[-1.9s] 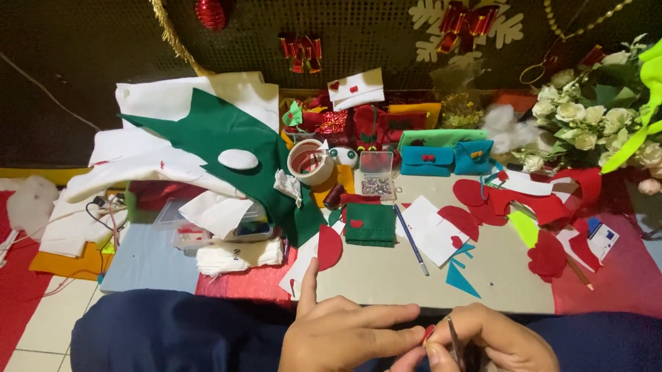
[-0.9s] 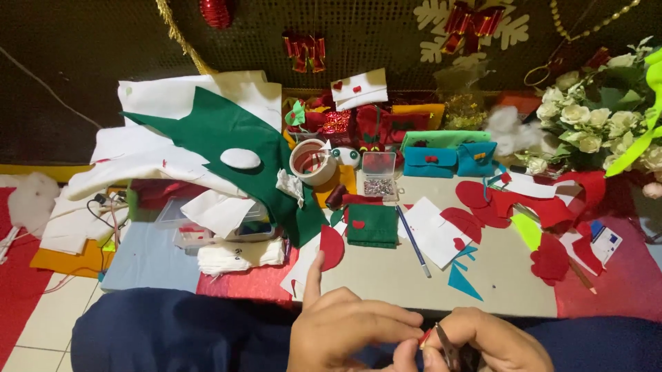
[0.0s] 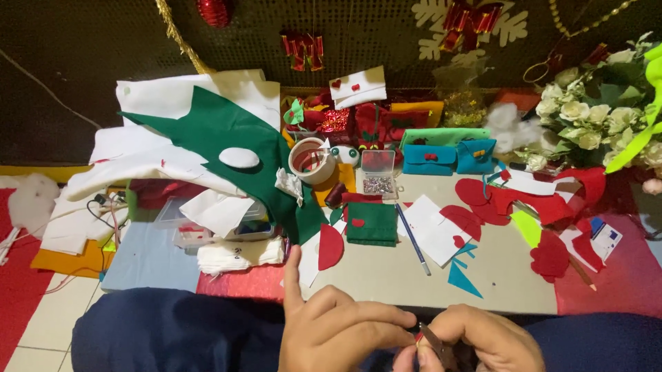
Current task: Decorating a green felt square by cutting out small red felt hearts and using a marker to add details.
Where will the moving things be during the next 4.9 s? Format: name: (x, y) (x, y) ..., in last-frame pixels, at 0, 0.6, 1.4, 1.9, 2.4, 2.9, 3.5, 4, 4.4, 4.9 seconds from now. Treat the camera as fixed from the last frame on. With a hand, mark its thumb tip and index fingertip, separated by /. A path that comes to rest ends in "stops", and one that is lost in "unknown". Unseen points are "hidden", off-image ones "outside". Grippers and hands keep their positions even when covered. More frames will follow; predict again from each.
black-handled scissors: (440, 349) (442, 316) (431, 278) (426, 279) (506, 229) (484, 221) stops
small red felt heart: (419, 337) (409, 326) (388, 264) (392, 268) (380, 275) (388, 271) (407, 280) (398, 290) (396, 292) (385, 291)
small white backing paper scrap: hidden (416, 327) hidden hidden (477, 232) (457, 224) stops
left hand: (406, 328)/(409, 347) (398, 321)/(406, 322) (383, 267)/(380, 273) (392, 270)/(386, 278) (367, 271)/(372, 273) (370, 277)/(380, 273) (366, 264)/(372, 257) (387, 288)/(390, 282) (389, 290)/(390, 281) (377, 284)/(361, 273)
right hand: (419, 338)/(426, 363) (422, 326)/(430, 328) (389, 291)/(393, 286) (402, 295)/(403, 298) (492, 229)/(499, 230) (409, 261)/(388, 253) (407, 274)/(409, 281) (398, 286)/(399, 293) (395, 290)/(397, 293) (387, 296)/(387, 296)

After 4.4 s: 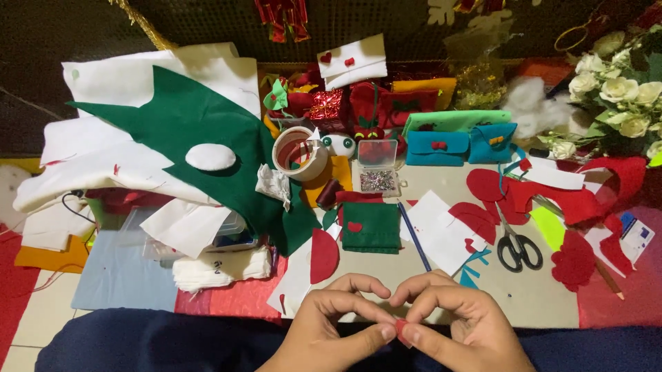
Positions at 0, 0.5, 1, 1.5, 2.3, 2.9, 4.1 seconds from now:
small red felt heart: (402, 332) (389, 335) (398, 334) (401, 339) (398, 331) (367, 297) (361, 297)
left hand: (394, 331)/(394, 320) (380, 332)/(360, 319) (387, 332)/(388, 324) (387, 326)/(388, 325) (391, 333)/(392, 311) (365, 297)/(367, 303) (361, 301)/(365, 297)
right hand: (401, 328)/(403, 331) (391, 335)/(391, 335) (398, 331)/(422, 320) (406, 339)/(411, 307) (402, 330)/(407, 331) (401, 365)/(381, 281) (393, 362)/(365, 307)

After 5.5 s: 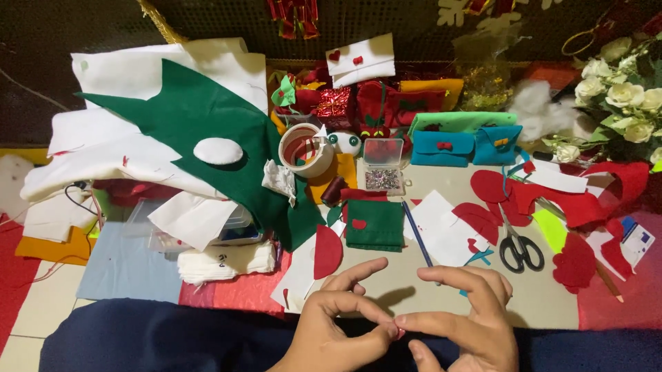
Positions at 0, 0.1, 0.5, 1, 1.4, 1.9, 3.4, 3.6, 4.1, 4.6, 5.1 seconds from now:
black-handled scissors: (515, 242) (515, 242) (515, 242) (515, 242) (515, 242) (512, 239) (450, 336) (447, 336) (449, 338) (479, 241) (457, 235)
small red felt heart: (399, 332) (400, 336) (404, 334) (397, 326) (397, 299) (375, 297) (377, 321) (379, 323) (383, 329) (372, 307) (382, 319)
left hand: (395, 329)/(397, 325) (396, 332)/(398, 327) (399, 331)/(364, 283) (369, 300)/(367, 277) (393, 308)/(394, 298) (375, 301)/(374, 302) (378, 329)/(380, 321) (379, 329)/(381, 323) (382, 332)/(380, 330) (370, 308)/(364, 308) (381, 322)/(372, 325)
right hand: (411, 333)/(396, 324) (412, 336)/(394, 330) (422, 332)/(410, 323) (408, 319)/(408, 330) (408, 299)/(405, 305) (504, 252)/(522, 253) (458, 352)/(468, 337) (471, 354)/(469, 338) (462, 364)/(470, 335) (489, 262)/(503, 255) (398, 319)/(408, 305)

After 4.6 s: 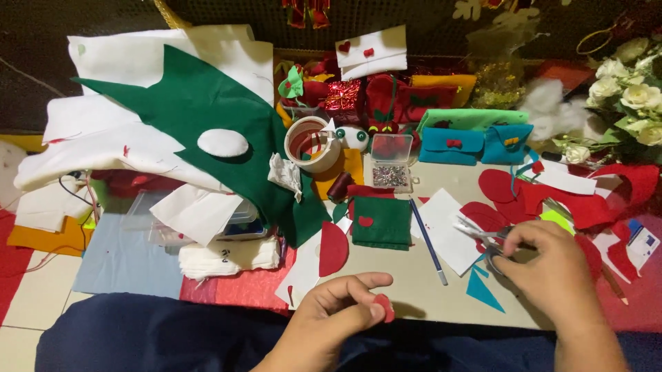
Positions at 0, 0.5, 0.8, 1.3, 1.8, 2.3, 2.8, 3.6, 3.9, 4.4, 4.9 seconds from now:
black-handled scissors: (488, 241) (475, 236) stops
small red felt heart: (384, 308) (395, 320) (397, 325) (400, 325) (398, 324) (397, 327) (399, 328) (407, 324) (395, 331) (383, 353) (396, 334)
left hand: (382, 309)/(376, 308) (393, 323)/(385, 326) (395, 329)/(384, 332) (400, 331)/(389, 335) (400, 330)/(387, 335) (398, 327)/(384, 331) (399, 329)/(385, 333) (406, 325)/(386, 291) (391, 337)/(409, 310) (374, 367)/(380, 349) (388, 328)/(427, 349)
right hand: (497, 262)/(512, 256) (412, 320)/(423, 307) (408, 327)/(412, 321) (409, 321)/(410, 329) (420, 342)/(404, 337) (424, 332)/(412, 322) (419, 336)/(410, 328) (444, 333)/(434, 327) (438, 330)/(415, 304) (394, 342)/(385, 338) (415, 326)/(414, 335)

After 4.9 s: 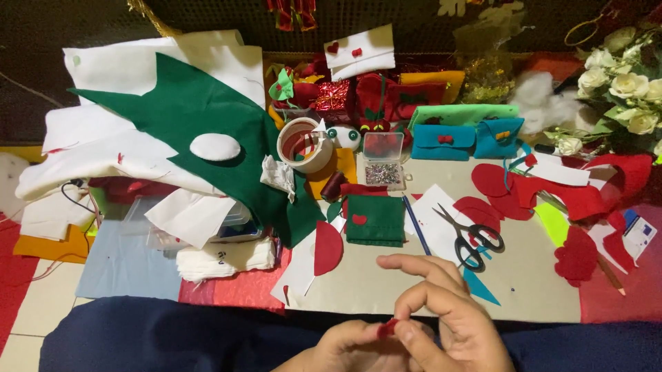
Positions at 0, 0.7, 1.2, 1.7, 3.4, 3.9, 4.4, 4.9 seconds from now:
small red felt heart: (387, 329) (394, 327) (394, 327) (404, 302) hidden hidden (383, 366) (403, 298)
left hand: (380, 323)/(419, 343) (400, 328)/(396, 306) (400, 329)/(398, 314) (374, 300)/(376, 275) (395, 359)/(368, 278) (380, 365)/(378, 286) (388, 367)/(381, 282) (391, 315)/(390, 301)
right hand: (403, 320)/(403, 329) (406, 325)/(412, 337) (406, 323)/(412, 338) (416, 297)/(418, 313) unknown

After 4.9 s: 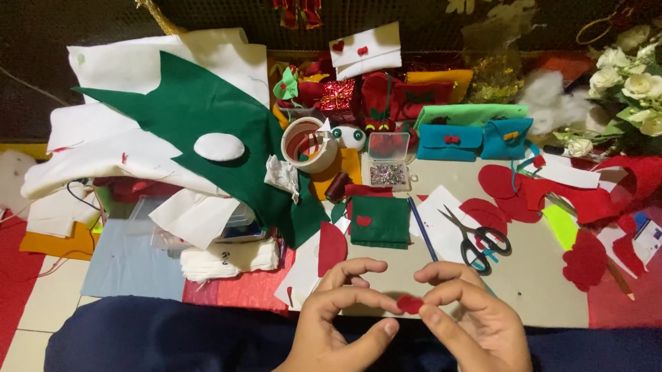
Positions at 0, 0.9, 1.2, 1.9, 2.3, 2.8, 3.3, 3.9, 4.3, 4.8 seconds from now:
small red felt heart: (410, 304) (398, 302) (392, 301) (419, 240) (428, 221) (432, 234) (410, 243) (410, 227) (393, 228) (398, 228)
left hand: (397, 321)/(396, 308) (391, 313)/(391, 301) (393, 307)/(388, 309) (399, 305)/(386, 245) (418, 308)/(389, 240) (419, 298)/(388, 236) (416, 296)/(390, 236) (418, 299)/(392, 234) (415, 294)/(390, 233) (414, 288)/(389, 232)
right hand: (425, 308)/(422, 314) (412, 303)/(409, 312) (405, 305)/(404, 312) (442, 249)/(420, 245) (447, 230)/(432, 221) (462, 240)/(437, 237) (441, 268)/(433, 256) (421, 233)/(415, 239) (404, 227)/(399, 235) (407, 230)/(405, 237)

